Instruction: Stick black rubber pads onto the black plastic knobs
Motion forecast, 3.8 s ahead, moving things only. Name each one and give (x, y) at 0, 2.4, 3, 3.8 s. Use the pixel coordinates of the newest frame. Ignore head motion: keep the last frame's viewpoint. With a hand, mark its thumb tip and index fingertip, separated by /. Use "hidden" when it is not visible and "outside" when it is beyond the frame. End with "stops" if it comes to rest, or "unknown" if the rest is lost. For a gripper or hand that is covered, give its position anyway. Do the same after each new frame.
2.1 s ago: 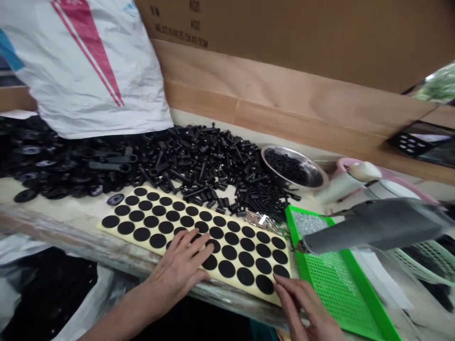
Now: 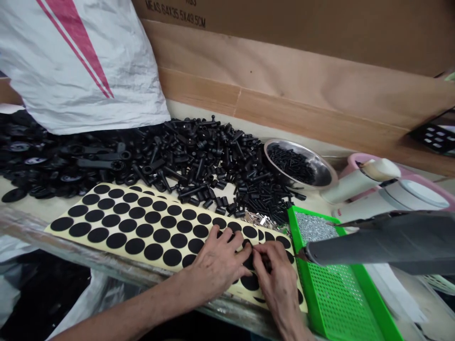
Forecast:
black plastic knob: hidden (219, 186) (203, 223) (204, 221)
round black rubber pad: (251, 250) hidden (217, 232) (223, 237)
left hand: (253, 269)/(250, 244) (218, 184)/(225, 177) (208, 217)/(199, 202) (205, 210)/(207, 216)
right hand: (258, 249)/(254, 253) (250, 238)/(283, 218) (229, 233)/(255, 210) (234, 234)/(236, 249)

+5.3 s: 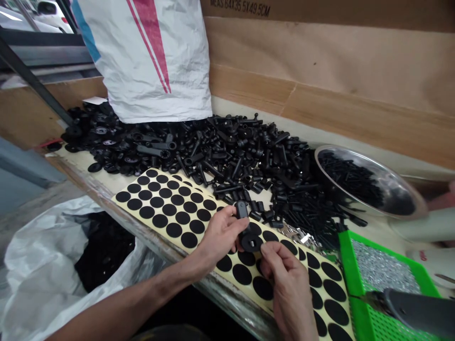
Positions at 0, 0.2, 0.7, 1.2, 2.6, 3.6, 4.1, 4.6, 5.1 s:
black plastic knob: (245, 225) (245, 225) (246, 225) (245, 224) (242, 237) (215, 239) hidden hidden hidden
round black rubber pad: (255, 242) (254, 242) (254, 242) (253, 241) (247, 258) (211, 260) hidden hidden hidden
left hand: (252, 217)/(249, 219) (251, 218)/(250, 219) (252, 216)/(250, 219) (250, 216)/(248, 219) (249, 247)/(248, 226) (206, 267)/(212, 229) unknown
right hand: (264, 242)/(265, 260) (264, 242)/(265, 258) (263, 242)/(264, 258) (261, 240)/(261, 255) (262, 253)/(253, 252) (243, 274)/(242, 257) (298, 253)/(295, 246) (300, 253)/(295, 254) (301, 251)/(303, 245)

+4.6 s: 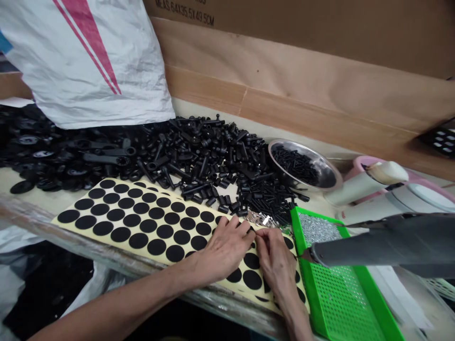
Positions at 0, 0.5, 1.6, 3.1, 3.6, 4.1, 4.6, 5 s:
black plastic knob: hidden hidden hidden (232, 168) (220, 217) (217, 214) stops
round black rubber pad: (253, 232) (255, 231) (250, 231) hidden (235, 230) (230, 232) stops
left hand: (246, 242)/(251, 240) (249, 242)/(253, 236) (247, 232)/(247, 238) (242, 170)/(235, 175) (223, 209)/(226, 220) (220, 210)/(223, 221) stops
right hand: (260, 234)/(257, 237) (261, 233)/(263, 227) (263, 239)/(259, 233) unknown

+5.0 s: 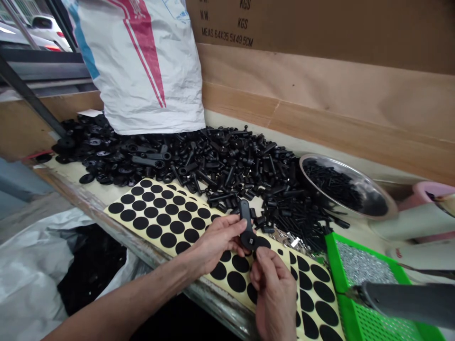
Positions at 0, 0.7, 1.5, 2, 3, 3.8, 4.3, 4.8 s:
black plastic knob: (247, 224) (247, 223) (247, 223) (244, 223) (225, 241) (214, 244) hidden hidden
round black rubber pad: (261, 246) (261, 245) (261, 245) (261, 244) (237, 257) hidden hidden hidden
left hand: (250, 221)/(255, 233) (249, 220)/(257, 230) (252, 219)/(258, 230) (249, 224)/(252, 230) (232, 256)/(236, 239) (220, 249)/(220, 244) (179, 253)/(189, 241) (259, 257)/(264, 244)
right hand: (259, 247)/(255, 256) (260, 246)/(257, 257) (261, 247)/(259, 258) (255, 245)/(254, 256) (245, 260)/(259, 254) (220, 264)/(214, 269) (279, 255)/(274, 249) (272, 246)/(267, 247)

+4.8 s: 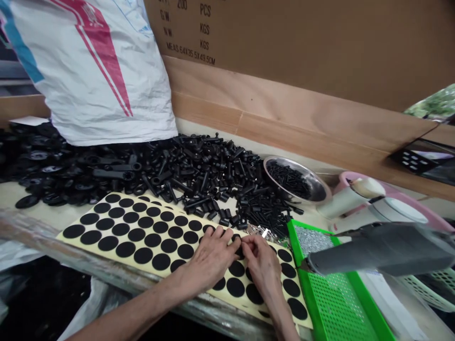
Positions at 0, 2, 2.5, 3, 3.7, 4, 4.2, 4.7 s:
black plastic knob: hidden hidden (243, 227) (215, 231) (197, 231) stops
round black rubber pad: (237, 239) hidden hidden hidden (215, 242) (216, 239) stops
left hand: (236, 254)/(239, 242) (228, 174)/(234, 177) (240, 241)/(238, 234) (214, 232)/(226, 228) (201, 228)/(203, 231) (201, 224)/(203, 229) stops

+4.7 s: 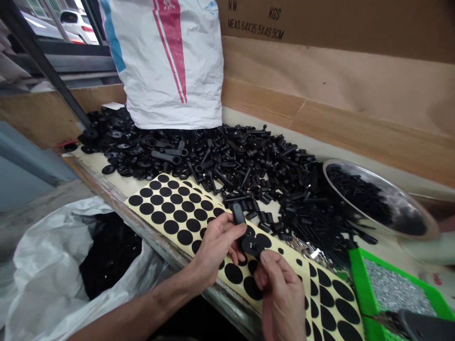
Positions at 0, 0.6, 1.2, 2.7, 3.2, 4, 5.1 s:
black plastic knob: (242, 227) (243, 227) (243, 226) (241, 227) (239, 230) (236, 241) (185, 235)
round black rubber pad: (262, 243) (262, 242) (261, 241) (252, 245) (251, 246) (245, 259) (187, 255)
left hand: (249, 223)/(246, 228) (250, 224)/(248, 229) (248, 224)/(248, 229) (250, 233)/(246, 228) (249, 244)/(245, 231) (245, 243)/(244, 238) (211, 245)/(207, 234)
right hand: (265, 250)/(262, 267) (262, 250)/(259, 262) (262, 249)/(259, 261) (259, 247)/(256, 260) (255, 250)/(256, 259) (274, 258)/(258, 252) (255, 288)/(246, 276)

